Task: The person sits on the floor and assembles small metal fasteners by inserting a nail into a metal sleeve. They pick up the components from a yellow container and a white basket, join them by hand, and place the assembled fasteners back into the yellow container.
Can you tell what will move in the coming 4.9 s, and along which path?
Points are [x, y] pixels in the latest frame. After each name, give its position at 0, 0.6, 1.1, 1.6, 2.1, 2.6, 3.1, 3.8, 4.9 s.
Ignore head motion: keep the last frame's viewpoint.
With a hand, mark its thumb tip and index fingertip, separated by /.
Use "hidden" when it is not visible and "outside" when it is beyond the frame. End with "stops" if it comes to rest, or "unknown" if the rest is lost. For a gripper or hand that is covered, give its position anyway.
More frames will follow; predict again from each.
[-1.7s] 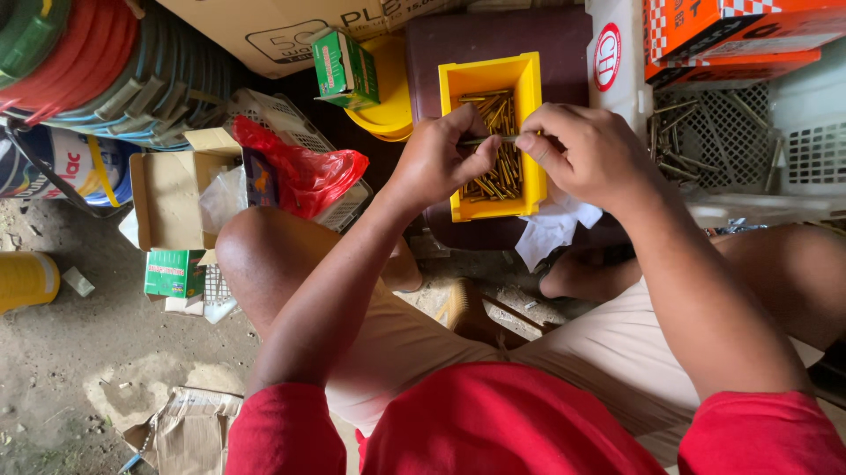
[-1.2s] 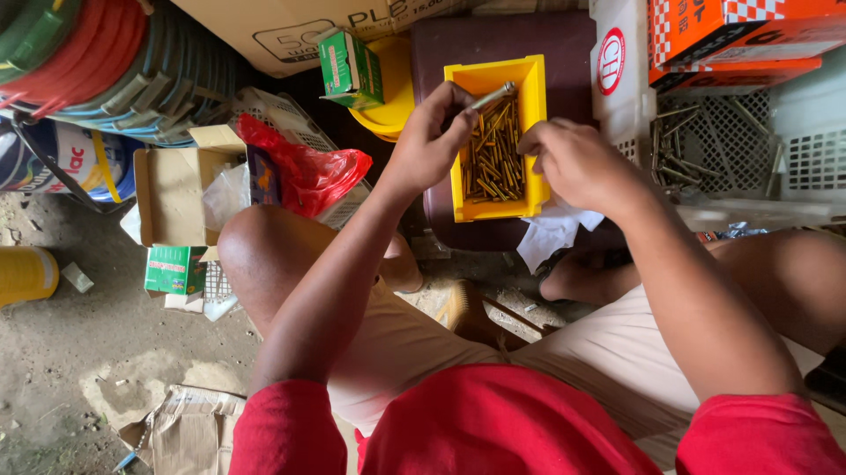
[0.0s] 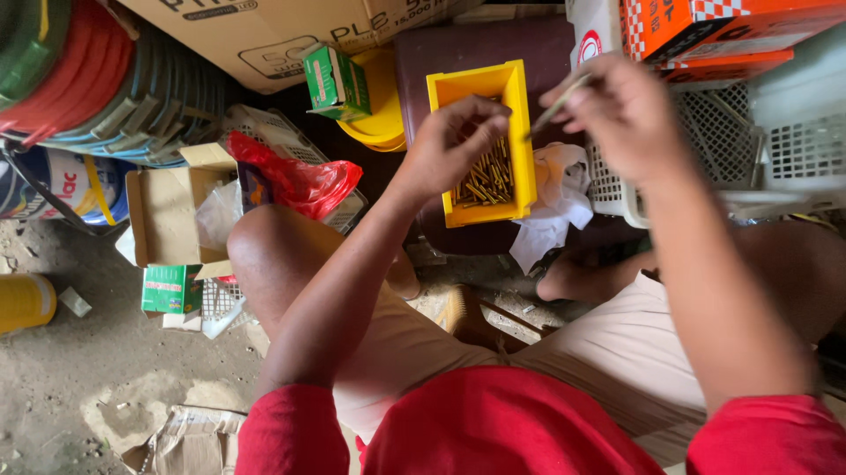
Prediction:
long thin metal nail: hidden hidden hidden hidden [479, 139] [424, 58] [420, 53] [479, 96] [514, 137]
short brass sleeve: hidden hidden hidden hidden hidden hidden hidden [517, 110] [537, 120]
left hand: [507, 133]/[512, 126] [439, 94]/[446, 98] [433, 89]/[436, 102] [429, 85]/[431, 100] [473, 137]/[480, 130] [429, 97]/[437, 97] [426, 93]/[435, 90] [465, 132]/[475, 131] [485, 168]/[498, 167]
right hand: [568, 104]/[569, 92] [693, 102]/[703, 92] [495, 175]/[502, 181] [475, 145]/[483, 155] [496, 118]/[490, 122] [464, 114]/[454, 113] [467, 142]/[469, 144] [536, 111]/[530, 111] [553, 118]/[547, 112]

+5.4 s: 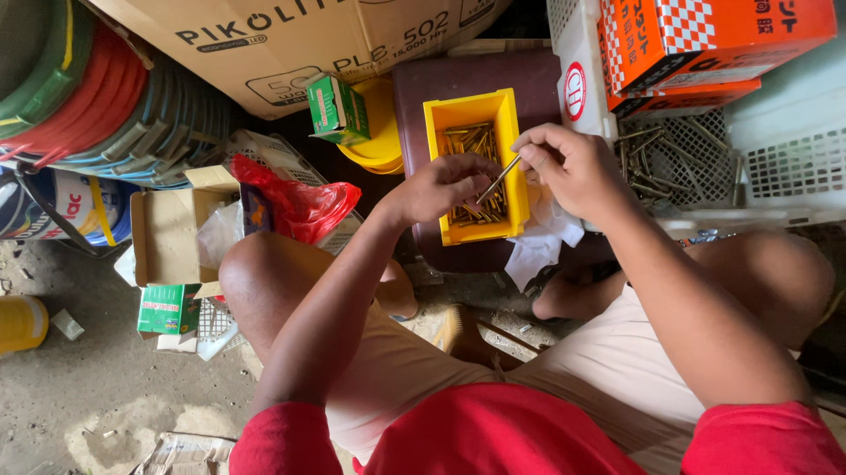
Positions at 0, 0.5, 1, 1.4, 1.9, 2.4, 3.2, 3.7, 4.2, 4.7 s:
long thin metal nail: [498, 179] [464, 119] [461, 120] [450, 110] [457, 117] [461, 121] [485, 135] [457, 103] stops
short brass sleeve: hidden hidden hidden hidden hidden [484, 129] [508, 109] hidden hidden hidden
left hand: [489, 189]/[503, 186] [460, 148]/[468, 149] [455, 159]/[473, 148] [449, 151]/[462, 139] [451, 155]/[465, 141] [452, 165]/[464, 146] [469, 169]/[458, 176] [440, 152]/[442, 152] stops
right hand: [529, 153]/[520, 153] [507, 169]/[502, 160] [480, 220]/[477, 223] [477, 179]/[475, 175] [493, 155]/[488, 148] [489, 141]/[489, 131] [509, 116]/[508, 115] [463, 215]/[462, 198] [483, 210]/[490, 219] [486, 211]/[482, 212]

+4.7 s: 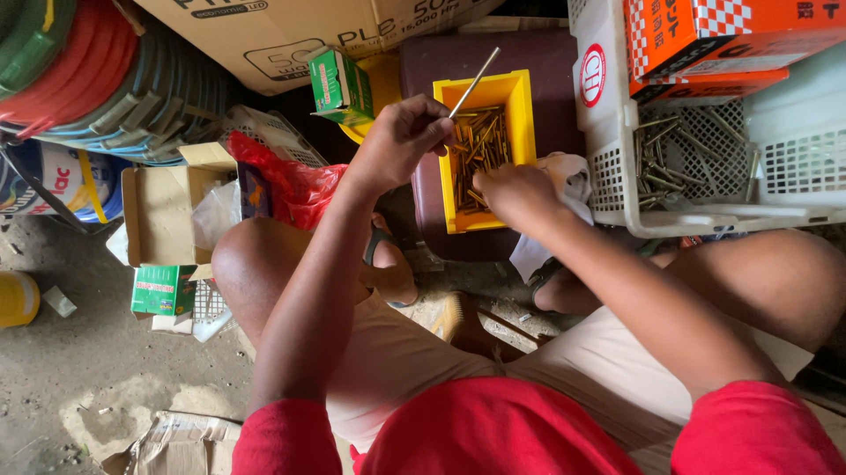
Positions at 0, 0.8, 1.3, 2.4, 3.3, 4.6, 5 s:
long thin metal nail: [475, 83] [502, 117] [501, 117] [509, 121] [483, 128] [491, 110] [485, 114]
short brass sleeve: hidden [555, 81] [555, 79] [533, 102] [499, 113] [530, 71] [526, 73]
left hand: [453, 132]/[455, 131] [471, 154]/[466, 161] [470, 154]/[465, 162] [486, 160]/[492, 143] [479, 149]/[485, 150] [467, 142]/[482, 141] [465, 142]/[481, 143]
right hand: [494, 198]/[490, 199] [568, 81]/[568, 66] [563, 83]/[566, 70] [502, 143]/[503, 124] [514, 115]/[503, 109] [531, 85]/[536, 67] [527, 86]/[530, 71]

